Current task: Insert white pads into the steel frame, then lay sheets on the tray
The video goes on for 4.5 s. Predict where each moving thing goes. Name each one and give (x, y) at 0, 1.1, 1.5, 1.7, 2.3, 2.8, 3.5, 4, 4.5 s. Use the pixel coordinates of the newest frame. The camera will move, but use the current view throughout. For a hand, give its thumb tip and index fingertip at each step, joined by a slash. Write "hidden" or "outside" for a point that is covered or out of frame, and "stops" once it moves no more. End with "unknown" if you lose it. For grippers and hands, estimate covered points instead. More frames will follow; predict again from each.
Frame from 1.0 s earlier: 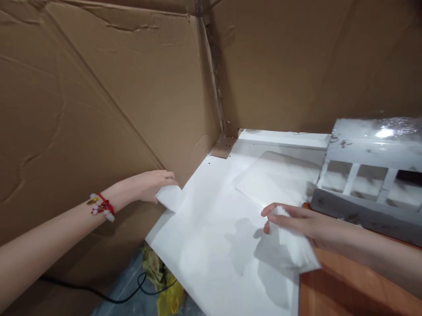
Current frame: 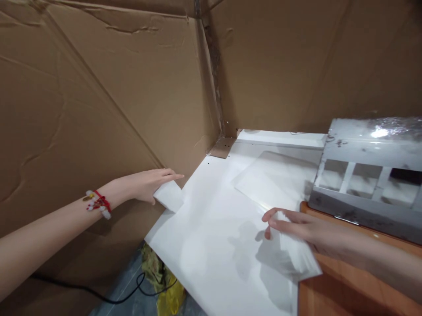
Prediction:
small stack of white pads: (168, 193) (167, 192) (167, 192) (167, 192) (166, 190) (164, 188) (163, 186) (159, 184) (220, 233)
left hand: (153, 197)/(183, 178) (154, 198)/(182, 177) (156, 196)/(179, 184) (156, 196)/(179, 183) (162, 195)/(178, 181) (155, 195)/(176, 179) (150, 196)/(175, 178) (149, 195)/(174, 174) (221, 261)/(227, 228)

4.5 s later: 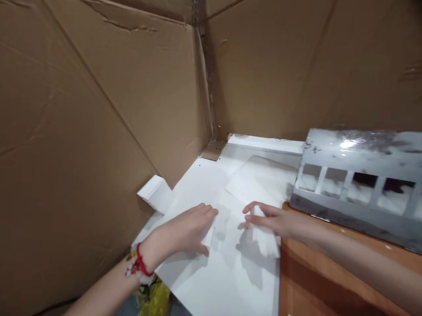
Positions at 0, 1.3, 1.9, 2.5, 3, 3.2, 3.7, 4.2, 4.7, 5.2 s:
stack of white pads: hidden (226, 259) (243, 214) (234, 248) (234, 249) (232, 248) (228, 245) (232, 253) stops
small stack of white pads: (209, 232) (214, 241) (214, 252) (218, 250) hidden hidden hidden hidden hidden hidden
left hand: (209, 260)/(216, 227) (223, 266)/(217, 256) (216, 253)/(212, 238) (214, 263)/(220, 237) (228, 264)/(227, 241) (226, 260)/(223, 242) (233, 273)/(217, 226) (224, 250)/(224, 228) (224, 244)/(223, 229) (224, 241)/(228, 230)

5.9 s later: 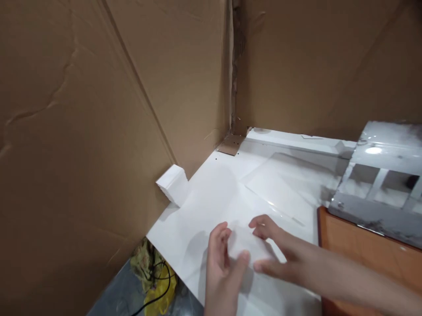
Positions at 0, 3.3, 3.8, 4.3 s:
stack of white pads: (244, 248) (177, 180) stops
left hand: (242, 247)/(225, 226) (178, 175)/(177, 169) (175, 173)/(173, 172) (175, 175)/(172, 169)

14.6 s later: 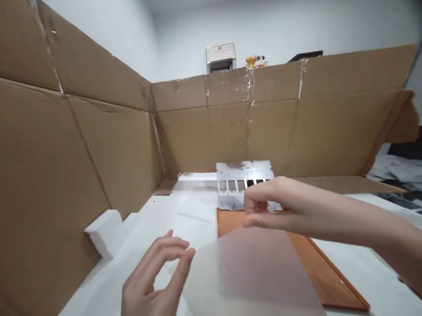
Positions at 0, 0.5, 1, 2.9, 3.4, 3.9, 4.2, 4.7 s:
translucent plastic sheet: (247, 276) (251, 261) (237, 210) (242, 244) (238, 247) (235, 252) stops
left hand: (189, 248)/(186, 270) (201, 243)/(204, 247) (192, 232)/(183, 225) unknown
right hand: (241, 221)/(259, 229) (237, 210)/(244, 218) (240, 167)/(242, 174) (244, 259)/(235, 246) (244, 261)/(237, 257) (247, 256)/(244, 265) stops

